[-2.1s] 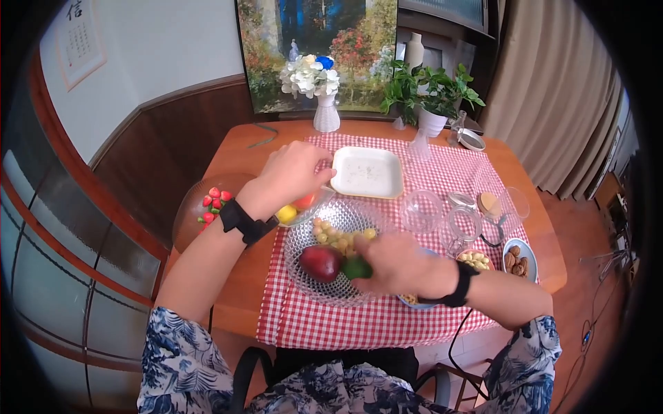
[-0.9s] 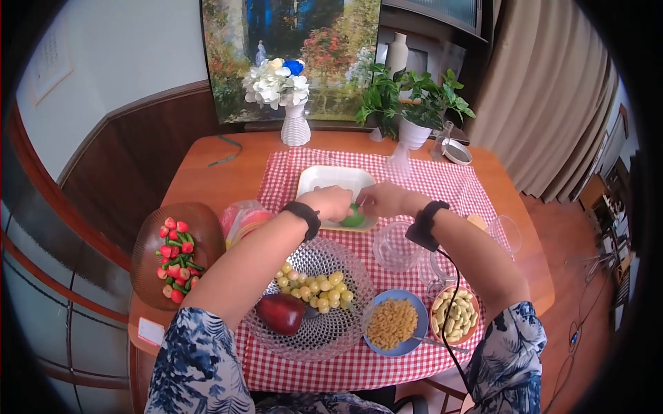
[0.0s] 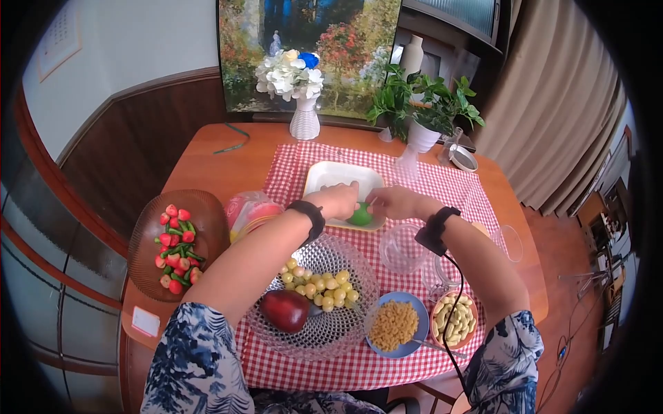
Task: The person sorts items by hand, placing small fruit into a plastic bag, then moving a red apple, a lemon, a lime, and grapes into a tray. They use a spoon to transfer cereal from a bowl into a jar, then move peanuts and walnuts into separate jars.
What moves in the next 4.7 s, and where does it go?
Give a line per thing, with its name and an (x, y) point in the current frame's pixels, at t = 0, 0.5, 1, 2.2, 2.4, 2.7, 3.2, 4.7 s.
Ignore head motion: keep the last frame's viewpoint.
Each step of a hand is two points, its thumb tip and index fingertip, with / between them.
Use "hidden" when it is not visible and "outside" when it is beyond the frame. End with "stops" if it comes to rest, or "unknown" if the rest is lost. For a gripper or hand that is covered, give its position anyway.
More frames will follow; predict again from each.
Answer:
green lime: (359, 214) (359, 213) (343, 187) (208, 233) (194, 238) stops
dark red apple: (285, 310) (285, 310) (285, 310) (361, 199) (358, 205) stops
left hand: (358, 206)/(349, 197) (362, 199)/(351, 197) (353, 210)/(340, 173) (248, 222)/(239, 204) (337, 207)/(338, 190) (347, 220)/(349, 196) (352, 218)/(345, 192) (343, 214)/(344, 188)
right hand: (368, 214)/(370, 203) (366, 213)/(369, 205) (379, 180)/(371, 199) (365, 217)/(374, 182) (363, 216)/(367, 186) (361, 214)/(362, 192) (360, 199)/(364, 188) (357, 200)/(357, 184)

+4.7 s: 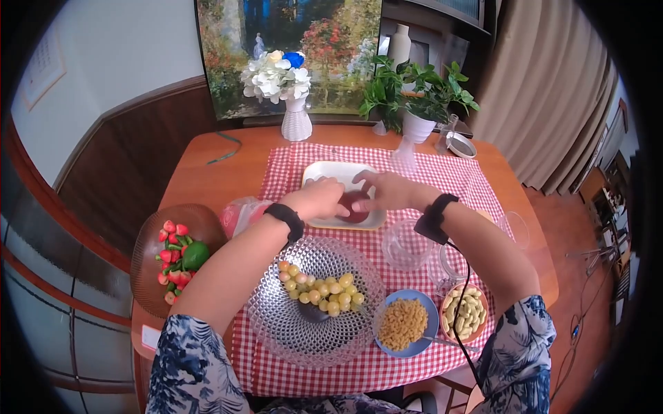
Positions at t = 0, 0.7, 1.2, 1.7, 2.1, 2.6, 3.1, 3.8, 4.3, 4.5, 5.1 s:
dark red apple: (353, 206) (360, 199) (247, 181) (197, 268) (200, 271) (205, 274) stops
bunch of green grapes: (324, 291) (324, 291) (324, 291) (322, 291) (322, 294) (319, 216) (355, 177) (351, 214) (352, 212) (346, 196) (349, 159)
left hand: (342, 214)/(341, 188) (353, 222)/(354, 174) (268, 211)/(238, 163) (210, 286)/(186, 258) (251, 303)/(239, 256) (337, 260)/(326, 215) (337, 189)/(341, 167) (326, 214)/(332, 200) (323, 229)/(333, 199) (326, 229)/(334, 198) (340, 189)/(343, 172)
right hand: (355, 199)/(354, 182) (358, 186)/(369, 187) (386, 216)/(394, 208) (355, 326)/(370, 305) (360, 289)/(366, 288) (353, 205)/(361, 192) (389, 176)/(394, 172) (384, 213)/(385, 211) (368, 197)/(371, 194) (348, 175)/(362, 184) (369, 134)/(366, 141)

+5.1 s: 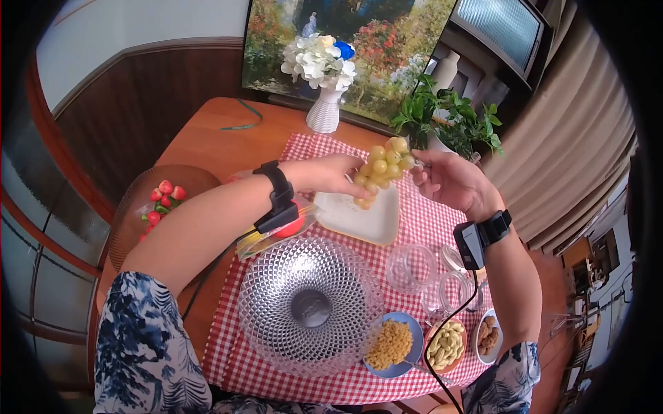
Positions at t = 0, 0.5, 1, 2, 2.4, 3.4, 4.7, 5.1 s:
bunch of green grapes: (381, 169) (365, 219) (361, 214) (364, 219) (362, 219) (396, 153) (332, 170) (195, 191)
left hand: (367, 197)/(371, 180) (335, 221)/(338, 209) (331, 223)/(346, 201) (339, 225)/(349, 209) (340, 224)/(345, 208) (373, 170)/(371, 147) (288, 178)/(288, 153) (163, 197)/(166, 178)
right hand: (417, 152)/(412, 157) (398, 224)/(393, 222) (389, 207)/(390, 207) (397, 223)/(395, 218) (392, 221)/(393, 225) (437, 160)/(436, 170) (378, 196)/(375, 200) (214, 199)/(224, 193)

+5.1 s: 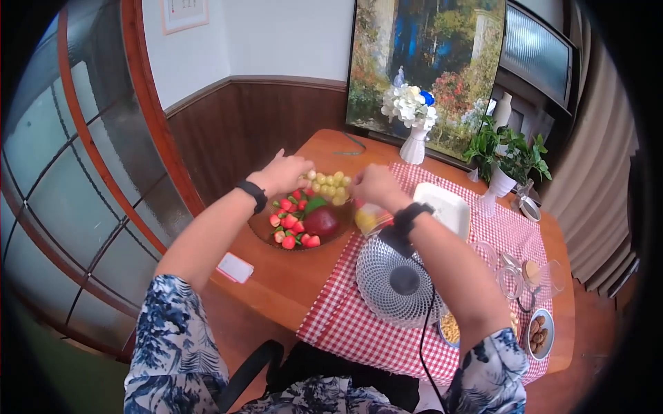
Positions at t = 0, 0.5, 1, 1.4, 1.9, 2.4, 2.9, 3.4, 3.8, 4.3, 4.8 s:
metal spoon: (488, 346) (488, 346) (488, 346) (488, 346) (488, 347) (499, 332) (488, 333) (493, 337) (511, 321) (495, 317) (501, 318)
left hand: (305, 185)/(308, 173) (294, 207)/(295, 183) (296, 303)/(297, 278) (415, 344)/(429, 309) (446, 348)/(490, 297) (447, 336)/(495, 295) (444, 329)/(490, 290) (454, 343)/(474, 297) (444, 322)/(473, 284) (437, 322)/(462, 285) (434, 322)/(462, 285)
right hand: (352, 187)/(356, 186) (425, 250)/(431, 237) (506, 364)/(509, 357) (513, 352)/(515, 352) (502, 349)/(502, 352) (516, 347)/(511, 346) (504, 352)/(503, 349) (510, 344)/(505, 343) (531, 329)/(524, 329) (506, 329)/(507, 328) (519, 332)/(515, 333)

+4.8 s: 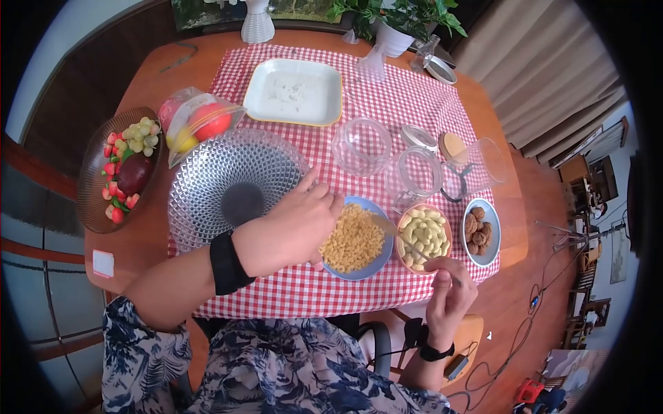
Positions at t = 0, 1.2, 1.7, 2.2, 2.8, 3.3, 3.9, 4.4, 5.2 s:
metal spoon: (408, 246) (439, 155) (431, 254) (409, 256) (419, 256) (425, 257) (437, 235) (432, 168) (413, 253)
left hand: (311, 254)/(338, 194) (315, 265)/(339, 196) (324, 267)/(360, 196) (325, 271)/(370, 199) (337, 273)/(374, 200) (377, 206)/(380, 131) (356, 173)/(373, 128) (350, 167)/(374, 131) (350, 169)/(374, 133)
right hand: (441, 269)/(436, 266) (479, 164)/(459, 159) (471, 267)/(454, 260) (440, 260)/(421, 258) (454, 260)/(436, 257) (463, 263)/(445, 260) (482, 245)/(463, 239) (465, 179)/(447, 175) (446, 262)/(429, 256)

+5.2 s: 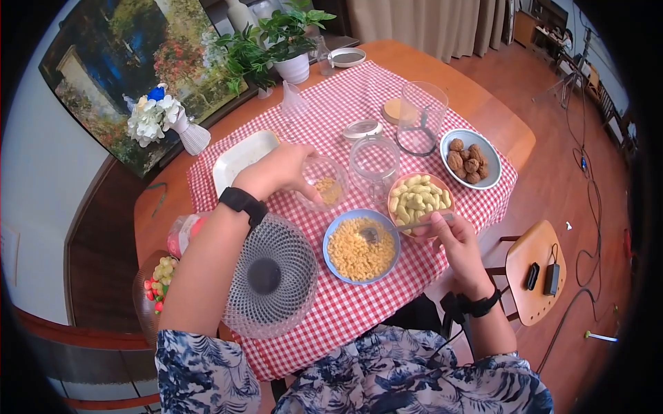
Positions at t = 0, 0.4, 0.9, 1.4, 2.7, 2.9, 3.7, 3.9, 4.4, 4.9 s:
metal spoon: (407, 227) (411, 224) (378, 157) (401, 210) (405, 217) (389, 192) (391, 244) (402, 222) (402, 232) (384, 183)
right hand: (438, 214)/(424, 219) (446, 205)/(431, 214) (422, 140)/(403, 148) (441, 199)/(428, 202) (442, 195)/(428, 203) (438, 168)/(422, 176) (429, 234)/(417, 238) (446, 216)/(432, 218) (441, 212)/(427, 220) (435, 160)/(420, 167)

